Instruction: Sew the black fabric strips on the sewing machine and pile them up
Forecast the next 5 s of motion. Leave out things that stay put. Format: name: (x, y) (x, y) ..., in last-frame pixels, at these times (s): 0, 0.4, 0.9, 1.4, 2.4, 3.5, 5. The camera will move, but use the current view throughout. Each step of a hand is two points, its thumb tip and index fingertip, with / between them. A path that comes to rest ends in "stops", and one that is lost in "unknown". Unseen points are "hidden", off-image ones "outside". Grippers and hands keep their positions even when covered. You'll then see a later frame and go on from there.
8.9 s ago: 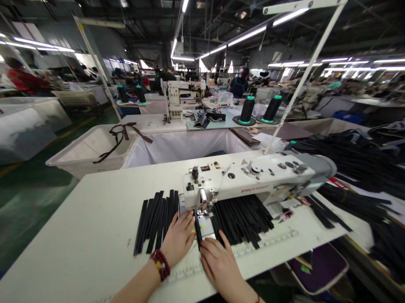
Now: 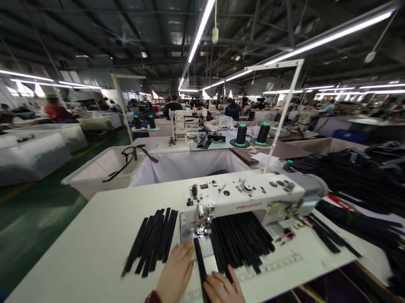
black fabric strip: (201, 268) (200, 257) (200, 259) (201, 265) (197, 241) hidden hidden
left hand: (188, 261)/(197, 247) (191, 254)/(197, 241) (191, 253)/(198, 240) (192, 262)/(199, 249) (191, 246)/(196, 235) unknown
right hand: (210, 289)/(202, 285) (202, 284)/(200, 275) (206, 287)/(200, 275) outside/(204, 291) (201, 261)/(197, 254) (195, 286)/(193, 273) (201, 274)/(196, 267)

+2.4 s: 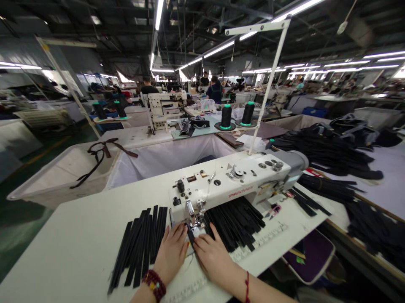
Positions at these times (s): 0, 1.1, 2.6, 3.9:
black fabric strip: hidden hidden (194, 244) (191, 234)
right hand: (197, 254)/(192, 247) (194, 283)/(190, 270) (198, 267)/(193, 262) (198, 247)/(191, 245)

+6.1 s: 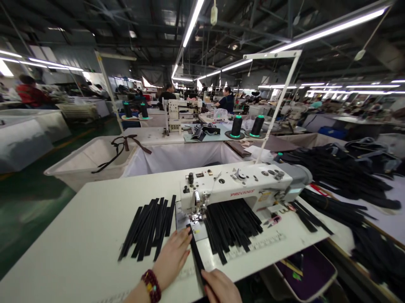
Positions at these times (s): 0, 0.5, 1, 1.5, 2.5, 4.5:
black fabric strip: (197, 256) (193, 240) (194, 240) (192, 240) (189, 230) (167, 204)
left hand: (185, 248)/(194, 236) (186, 239)/(192, 227) (186, 239)/(192, 227) (184, 240)/(192, 228) (186, 234)/(191, 221) (166, 200)/(168, 201)
right hand: (207, 285)/(199, 274) (198, 259)/(194, 255) (200, 265)/(195, 258) (198, 256)/(195, 258) (190, 228)/(187, 221) (196, 259)/(197, 257)

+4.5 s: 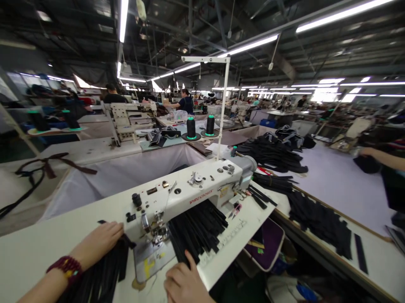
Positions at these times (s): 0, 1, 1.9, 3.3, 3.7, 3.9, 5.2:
black fabric strip: (123, 237) (129, 245) (129, 245) (129, 245) (129, 245) (129, 245) hidden
black fabric strip: hidden (162, 276) (163, 267) (160, 259) (158, 254) (158, 254) (132, 249)
left hand: (114, 236)/(119, 236) (148, 275)/(155, 258) (149, 272)/(156, 254) (148, 264)/(154, 248) (149, 263)/(155, 248) (149, 263)/(155, 247) (155, 294)/(162, 269)
right hand: (165, 294)/(166, 290) outside (163, 301)/(159, 295) (162, 277)/(157, 275) (158, 265)/(153, 260) (156, 261)/(149, 253) (209, 250)/(202, 254)

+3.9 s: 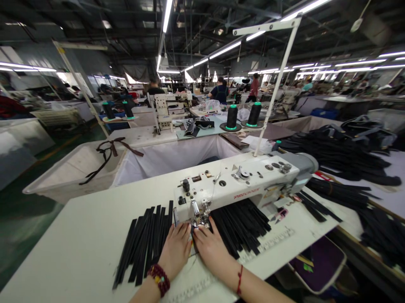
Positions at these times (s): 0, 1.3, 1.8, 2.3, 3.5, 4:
black fabric strip: (193, 233) (172, 223) stops
black fabric strip: hidden (226, 232) (206, 275) (198, 248) (199, 251) (195, 239)
left hand: (188, 239)/(193, 228) (197, 269)/(201, 250) (202, 253)/(201, 249) (191, 258)/(196, 241) (192, 256)/(196, 240) (188, 246)/(193, 231)
right hand: (195, 240)/(189, 232) (250, 247)/(241, 248) unknown

